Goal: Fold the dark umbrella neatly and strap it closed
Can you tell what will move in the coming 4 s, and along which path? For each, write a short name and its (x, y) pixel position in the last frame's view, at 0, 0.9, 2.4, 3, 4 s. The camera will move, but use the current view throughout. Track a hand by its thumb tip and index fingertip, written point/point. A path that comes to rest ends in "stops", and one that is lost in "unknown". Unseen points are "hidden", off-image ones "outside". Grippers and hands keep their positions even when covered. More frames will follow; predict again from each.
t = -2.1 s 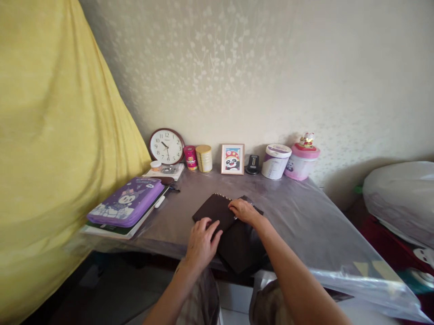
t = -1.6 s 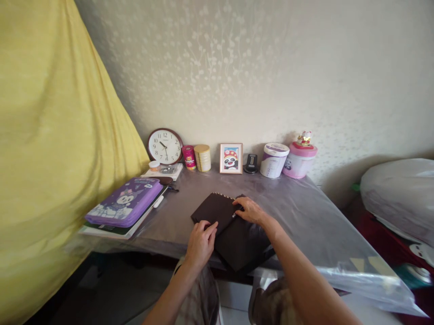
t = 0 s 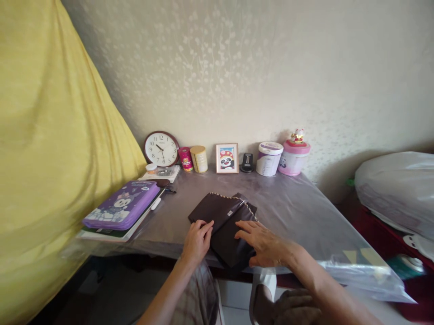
left hand: (211, 228)/(215, 221) (225, 236)/(229, 225) (201, 218)/(201, 228) (199, 217)/(199, 225) (210, 230)/(211, 219)
right hand: (251, 262)/(235, 240) (242, 222)/(241, 221) (225, 203)/(221, 193) (212, 210)/(209, 205) (230, 229)/(228, 224)

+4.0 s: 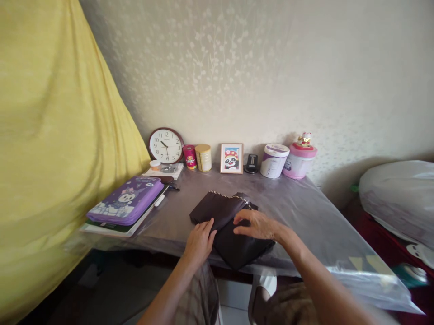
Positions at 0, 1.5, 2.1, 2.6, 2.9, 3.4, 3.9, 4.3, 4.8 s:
left hand: (215, 230)/(215, 219) (223, 234)/(227, 228) (217, 230)/(217, 235) (208, 223)/(208, 232) (205, 221)/(206, 229) (203, 223)/(204, 214) (214, 231)/(209, 224) stops
right hand: (236, 229)/(234, 225) (255, 221)/(251, 215) (253, 195)/(253, 195) (234, 196)/(232, 189) (230, 201)/(226, 190) (225, 204)/(221, 192) (232, 202)/(228, 203) (238, 253)/(233, 247) (249, 261)/(240, 259)

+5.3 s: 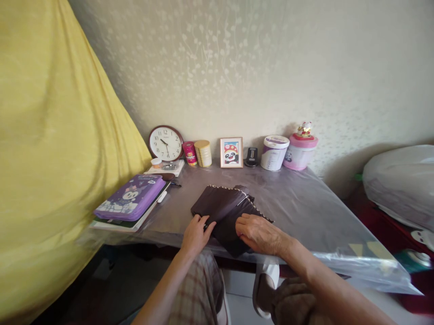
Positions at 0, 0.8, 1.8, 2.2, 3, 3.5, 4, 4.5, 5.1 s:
left hand: (213, 222)/(210, 217) (223, 223)/(224, 228) (206, 212)/(205, 221) (203, 212)/(204, 218) (212, 217)/(216, 212) (210, 215)/(214, 211) (211, 216)/(214, 211) (210, 219)/(218, 214) (215, 220)/(220, 219)
right hand: (241, 235)/(241, 239) (257, 209)/(254, 210) (230, 196)/(224, 186) (227, 198)/(222, 184) (230, 211)/(228, 210) (246, 256)/(239, 247) (242, 238)/(242, 242) (227, 214)/(228, 217) (249, 197)/(247, 198)

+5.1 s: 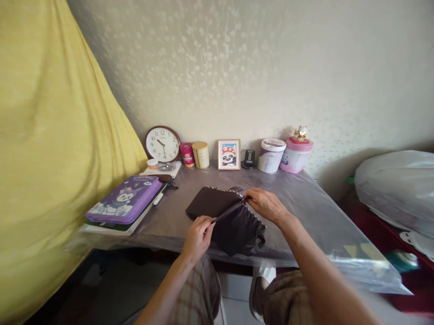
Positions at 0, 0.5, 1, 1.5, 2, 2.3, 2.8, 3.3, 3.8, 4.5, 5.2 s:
left hand: (214, 223)/(219, 222) (207, 218)/(208, 225) (201, 213)/(201, 220) (209, 221)/(206, 214) (209, 222)/(206, 215) (209, 222)/(206, 215) (209, 222)/(206, 215) (209, 222)/(207, 215) (205, 222)/(207, 213) (212, 219)/(214, 226) (202, 215)/(201, 222)
right hand: (248, 200)/(245, 200) (236, 186)/(235, 186) (223, 194)/(221, 184) (226, 195)/(223, 189) (246, 242)/(238, 236) (243, 253)/(235, 243) (240, 250)/(235, 243) (241, 245)/(235, 244) (235, 218)/(231, 220) (248, 196)/(244, 197) (226, 191)/(224, 188)

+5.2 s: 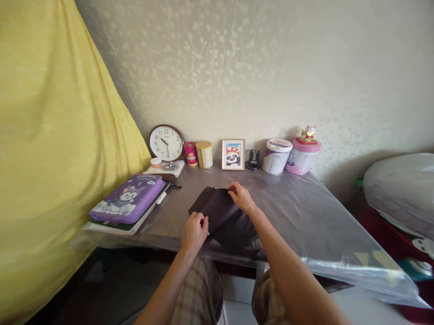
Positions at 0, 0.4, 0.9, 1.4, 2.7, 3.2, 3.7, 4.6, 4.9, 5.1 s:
dark folding umbrella: (224, 219) (223, 220) (229, 218) (228, 219) (237, 217) (238, 220) (237, 221) (241, 230) (241, 224) (240, 221)
left hand: (206, 216)/(205, 223) (209, 219)/(203, 228) (214, 224)/(206, 231) (214, 218)/(209, 232) (211, 210)/(204, 226) (215, 218)/(208, 229) (218, 228)/(211, 239) (218, 225)/(212, 238) (216, 220)/(209, 233) (213, 218)/(209, 231)
right hand: (230, 192)/(228, 189) (227, 200)/(223, 192) (248, 194)/(246, 196) (257, 216)/(260, 219) unknown

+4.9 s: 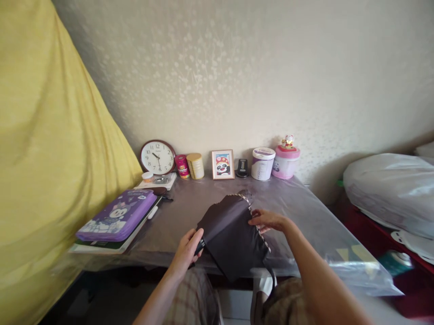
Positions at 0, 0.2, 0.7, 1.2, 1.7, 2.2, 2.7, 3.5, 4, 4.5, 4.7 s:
dark folding umbrella: (230, 231) (228, 228) (222, 225) (218, 226) (219, 227) (224, 232) (226, 235) (223, 221) (224, 210) (225, 210) (224, 215)
left hand: (204, 229)/(199, 243) (202, 226)/(198, 240) (203, 231)/(199, 245) (199, 234)/(198, 247) (198, 236)/(198, 248) (197, 240)/(196, 253) (200, 250)/(199, 256) (202, 231)/(197, 243) (216, 231)/(215, 236) (223, 229)/(219, 235) (222, 232)/(232, 241)
right hand: (250, 223)/(248, 217) (250, 237)/(244, 232) (240, 198)/(238, 193) (228, 207)/(223, 192) (232, 202)/(232, 203) (228, 205)/(229, 207) (230, 213)/(233, 214) (245, 196)/(252, 210) (232, 198)/(234, 204) (231, 196)/(232, 198) (230, 197)/(230, 198)

